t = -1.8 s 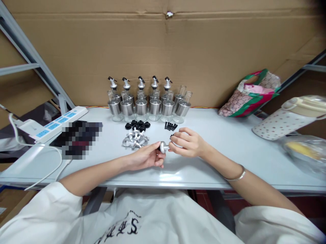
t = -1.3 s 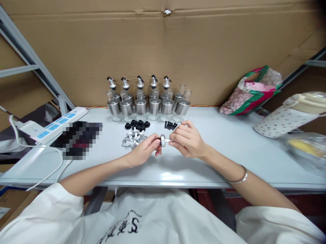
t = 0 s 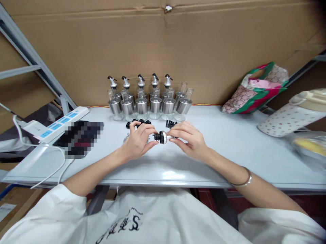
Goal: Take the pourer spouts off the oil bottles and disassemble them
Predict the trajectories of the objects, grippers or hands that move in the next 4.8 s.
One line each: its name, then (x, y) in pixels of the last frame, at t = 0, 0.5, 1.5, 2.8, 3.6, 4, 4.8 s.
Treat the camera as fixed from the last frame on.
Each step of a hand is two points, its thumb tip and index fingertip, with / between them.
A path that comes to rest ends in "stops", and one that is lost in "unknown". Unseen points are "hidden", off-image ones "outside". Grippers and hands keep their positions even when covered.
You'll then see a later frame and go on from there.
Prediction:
silver pourer spout: (165, 138) (164, 138) (165, 143) (163, 136) (168, 128) (165, 132) (157, 143)
black ribbed stopper: (158, 137) (158, 138) (159, 142) (157, 135) (137, 118) (135, 120) hidden
left hand: (156, 141)/(156, 134) (159, 142)/(157, 137) (159, 146)/(157, 142) (155, 135)/(155, 132) (138, 118)/(137, 114) (135, 120)/(137, 117) (135, 120)/(140, 118)
right hand: (170, 140)/(167, 137) (171, 138)/(168, 135) (169, 142)/(169, 140) (166, 139)/(173, 146) (171, 130)/(168, 128) (169, 133)/(164, 130) (162, 144)/(159, 142)

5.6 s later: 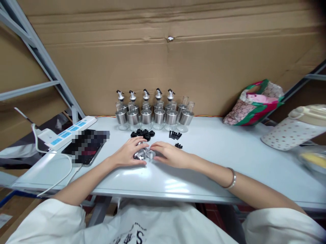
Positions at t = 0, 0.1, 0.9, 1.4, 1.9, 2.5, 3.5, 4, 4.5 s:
glass oil bottle with steel sleeve: (170, 109) (170, 109) (170, 109) (170, 109) (176, 84) (161, 158) (167, 165) stops
silver pourer spout: (171, 97) (171, 97) (171, 97) (171, 97) (183, 64) (160, 127) (168, 132) (170, 131) (169, 127)
black ribbed stopper: (170, 101) (170, 101) (170, 101) (170, 101) (181, 69) (160, 134) (167, 139) (169, 138) (170, 133)
black spout flip lever: (173, 92) (173, 92) (173, 92) (180, 75) (188, 56) (164, 119) (170, 123) (170, 123) (166, 122)
small black spout tip: (170, 90) (170, 90) (170, 90) (170, 90) (186, 53) (160, 117) (169, 121) (171, 120) (169, 116)
left hand: (145, 164)/(149, 147) (145, 162)/(149, 148) (150, 165)/(157, 159) (170, 198)/(178, 180) (169, 185)/(175, 164) (170, 179)/(168, 163) (177, 187)/(173, 174) (177, 187)/(173, 172) (177, 185)/(172, 171)
right hand: (154, 157)/(149, 152) (152, 155)/(148, 151) (155, 143)/(152, 137) (169, 91)/(170, 91) (182, 60)/(183, 63) (161, 119)/(161, 119) (171, 133)/(162, 130) (176, 128)/(165, 134) (179, 122)/(165, 131)

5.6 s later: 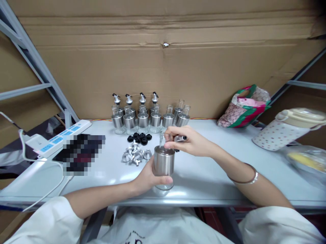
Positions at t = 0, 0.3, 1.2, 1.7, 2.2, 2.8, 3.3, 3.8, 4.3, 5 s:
glass oil bottle with steel sleeve: (164, 163) (172, 120) (166, 112) stops
silver pourer spout: (177, 138) (193, 105) (183, 118) (199, 143) (190, 143) (189, 143) (186, 143) (187, 144) (184, 150) (178, 161)
black spout flip lever: (188, 146) (194, 151) (194, 151) (195, 151) (183, 141) (179, 142) (178, 142) (177, 142) (175, 141) hidden
small black spout tip: (184, 138) (198, 106) (185, 119) (201, 143) (193, 144) (193, 144) (191, 145) (192, 146) (189, 151) (183, 163)
left hand: (173, 179)/(167, 163) (166, 165)/(163, 156) (168, 165)/(166, 160) (168, 165)/(167, 161) (168, 165)/(167, 163) (168, 166)/(168, 163) (169, 166)/(167, 163) (168, 166)/(167, 163) (168, 166)/(167, 163) (170, 166)/(167, 158)
right hand: (165, 144)/(171, 143) (177, 107)/(182, 110) (180, 121)/(178, 119) (199, 149)/(195, 150) (185, 145)/(186, 148) (184, 145)/(178, 144) (182, 144)/(176, 144) (182, 145)/(176, 147) (181, 144)/(174, 146) (167, 160)/(168, 163)

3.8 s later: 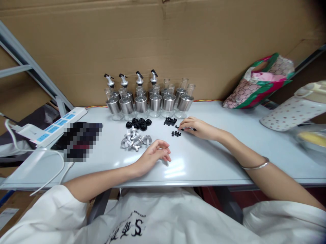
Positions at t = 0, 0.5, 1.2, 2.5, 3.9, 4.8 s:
silver pourer spout: (188, 128) (185, 134) (179, 146) (165, 145) stops
small black spout tip: (194, 129) (191, 135) (185, 147) (169, 141) (170, 139) (169, 137)
left hand: (168, 151)/(168, 148) (168, 151)/(168, 148) (170, 152)/(168, 143) (166, 144)/(166, 150) (162, 146)/(168, 154) (169, 149)/(169, 150)
right hand: (184, 129)/(177, 131) (183, 128)/(175, 131) (167, 146)/(168, 148) (169, 142)/(171, 145) (170, 138)/(175, 144) (171, 141)/(167, 141)

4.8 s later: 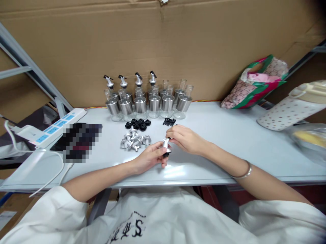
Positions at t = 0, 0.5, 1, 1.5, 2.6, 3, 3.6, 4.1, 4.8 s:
small black spout tip: (168, 137) (167, 137) (170, 137) (174, 123) (179, 130) (178, 132) (176, 132) (175, 132) (171, 134)
right hand: (170, 141)/(166, 141) (171, 139)/(167, 143) (172, 136)/(172, 141) (177, 126)/(174, 126) (183, 132)/(177, 130) (182, 132)/(173, 129) (181, 136)/(169, 131) (176, 136)/(168, 130) (172, 135)/(169, 137)

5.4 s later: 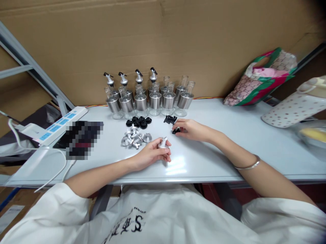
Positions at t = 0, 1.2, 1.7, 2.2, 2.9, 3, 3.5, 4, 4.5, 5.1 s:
silver pourer spout: (162, 143) (163, 143) (163, 143) (162, 140) (164, 142) (163, 142) (164, 142) (166, 150) (168, 147) (169, 145)
black ribbed stopper: hidden hidden hidden hidden (158, 144) (158, 143) (160, 143) (161, 151) (163, 147) (163, 147)
left hand: (171, 150)/(169, 146) (171, 149)/(168, 146) (171, 150)/(168, 146) (168, 145)/(165, 144) (167, 143)/(162, 147) (167, 143)/(162, 148) (161, 135)/(157, 151) (166, 143)/(155, 156) (167, 141)/(160, 155) (164, 150)/(156, 151)
right hand: (177, 133)/(173, 132) (181, 133)/(173, 129) (181, 133)/(173, 128) (179, 132)/(172, 133) (167, 145)/(163, 139) (167, 144)/(165, 140) (170, 141)/(167, 139) (171, 149)/(170, 149) (173, 149)/(179, 147) (168, 138)/(184, 144)

